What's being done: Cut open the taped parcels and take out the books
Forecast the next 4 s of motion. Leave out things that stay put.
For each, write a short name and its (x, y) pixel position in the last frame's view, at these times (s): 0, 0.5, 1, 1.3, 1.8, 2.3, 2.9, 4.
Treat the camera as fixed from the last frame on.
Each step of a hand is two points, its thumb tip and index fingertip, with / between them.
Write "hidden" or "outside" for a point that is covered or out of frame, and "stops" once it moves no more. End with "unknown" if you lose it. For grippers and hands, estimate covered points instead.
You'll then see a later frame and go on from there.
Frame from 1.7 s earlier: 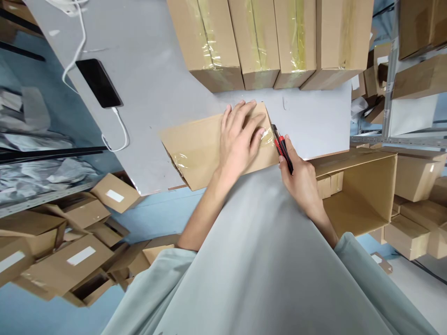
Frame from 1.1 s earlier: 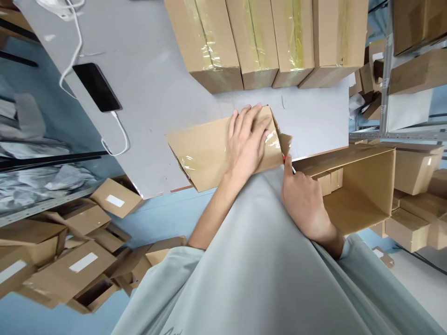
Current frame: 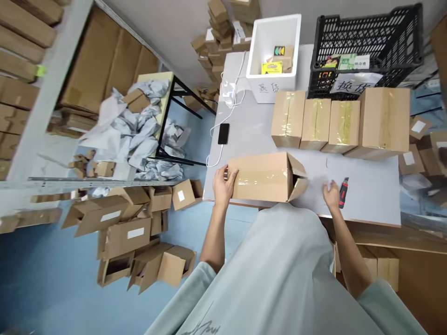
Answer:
long cardboard box: (263, 177) (273, 185) (280, 189) (279, 185) (281, 181) (280, 182) (284, 186) (301, 191)
right hand: (329, 186)/(334, 181) (310, 172)/(305, 178) (323, 182)/(326, 184) (322, 181)/(329, 175) (324, 148)/(329, 157) (322, 161)/(333, 170) (315, 192)/(320, 199) (323, 194)/(332, 208)

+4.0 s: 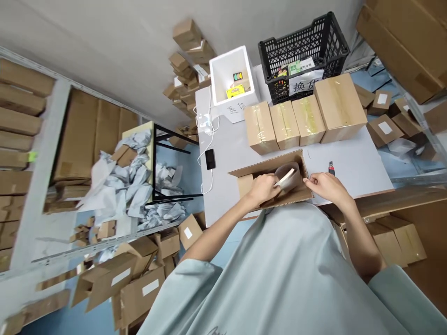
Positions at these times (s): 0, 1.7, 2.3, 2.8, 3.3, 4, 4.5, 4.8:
long cardboard box: (274, 181) (256, 195) (254, 196) (248, 198) stops
green and yellow book: (285, 179) (210, 170) (208, 166) (204, 163) (234, 168) (236, 171) (239, 169) (231, 165)
white wrapping sheet: (285, 170) (292, 158) (293, 153) (282, 160) (264, 163) (264, 159) (265, 159) (265, 168)
left hand: (276, 187)/(276, 188) (195, 191)/(204, 187) (193, 189)/(201, 185) (192, 186)/(199, 183) (229, 190)/(232, 184) (235, 192)/(237, 187) (236, 188)/(240, 185) (228, 186)/(233, 184)
right hand: (305, 180)/(316, 189) (288, 181)/(286, 184) (275, 191)/(278, 192) (284, 157)/(286, 159) (249, 186)/(239, 184) (249, 189)/(238, 189) (252, 189)/(243, 190) (255, 193)/(247, 196)

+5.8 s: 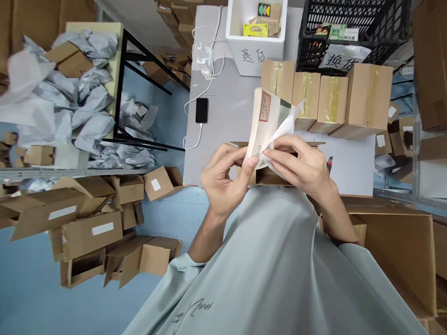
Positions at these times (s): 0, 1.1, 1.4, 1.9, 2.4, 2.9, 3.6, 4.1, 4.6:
green and yellow book: (270, 126) (232, 117) (245, 123) (247, 127) (311, 141) (299, 147) (295, 133) (292, 117) (300, 131)
white wrapping sheet: (283, 135) (272, 173) (271, 174) (272, 163) hidden hidden hidden (284, 174) hidden
left hand: (261, 158)/(258, 152) (221, 146)/(218, 145) (231, 149)/(228, 147) (229, 154)/(231, 148) (267, 179)/(276, 166) (273, 160)/(269, 157) (268, 150)/(251, 125) (274, 147)/(273, 144) (269, 153)/(263, 140)
right hand: (272, 161)/(259, 155) (290, 170)/(283, 174) (284, 165)/(278, 160) (266, 169)/(273, 181) (323, 146)/(317, 136) (315, 154)/(320, 135) (318, 151)/(314, 146) (303, 140)/(306, 131) (317, 144)/(308, 138)

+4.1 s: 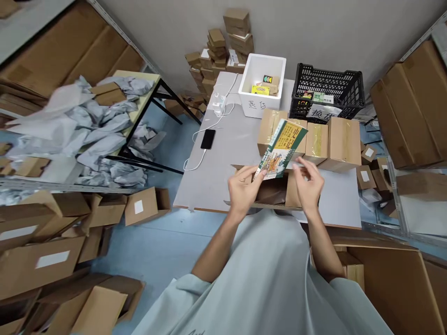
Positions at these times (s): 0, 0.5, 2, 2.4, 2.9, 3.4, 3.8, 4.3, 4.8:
green and yellow book: (281, 150) (286, 160) (284, 154) (289, 160) (285, 150) (284, 164) (287, 179) (281, 161) (280, 149)
left hand: (267, 170)/(266, 169) (262, 174)/(259, 165) (278, 176)/(280, 175) (274, 180)/(268, 164) (274, 180)/(278, 173) (267, 166)/(265, 159) (265, 166)/(266, 166) (261, 163)/(264, 159) (268, 132)/(266, 141)
right hand: (290, 166)/(293, 160) (298, 169)/(293, 165) (290, 175)/(296, 159) (301, 172)/(293, 169) (287, 177)/(294, 160) (300, 172)/(293, 168) (299, 176)/(298, 170) (305, 164)/(311, 150) (301, 144)/(297, 155)

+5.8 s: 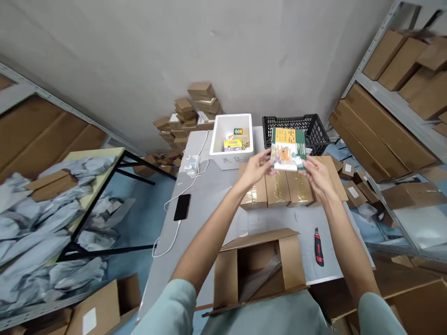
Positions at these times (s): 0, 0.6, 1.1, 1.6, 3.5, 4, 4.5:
long cardboard box: (258, 269) (258, 269) (240, 273) outside outside outside outside
green and yellow book: (288, 149) (287, 138) stops
left hand: (274, 161)/(273, 148) (194, 233)/(194, 237) (196, 318)/(204, 325) outside outside outside outside
right hand: (300, 159)/(301, 155) (313, 234)/(312, 231) (286, 271)/(282, 261) outside/(180, 325) outside outside outside

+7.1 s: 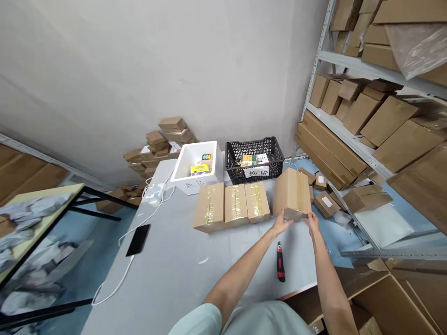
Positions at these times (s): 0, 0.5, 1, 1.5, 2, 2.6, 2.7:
large taped cardboard box: (293, 194) (302, 263) (210, 283) (209, 280) (207, 275) (207, 280) (209, 279)
left hand: (297, 222)/(289, 205) (266, 263)/(270, 240) (171, 286)/(184, 270) outside/(171, 318) (167, 328)/(173, 312) (158, 313)/(170, 303) (157, 313)/(172, 306)
right hand: (308, 209)/(307, 212) (278, 294)/(286, 300) outside (242, 287)/(252, 277) (234, 292)/(242, 273) (236, 290)/(244, 275) (240, 289)/(248, 276)

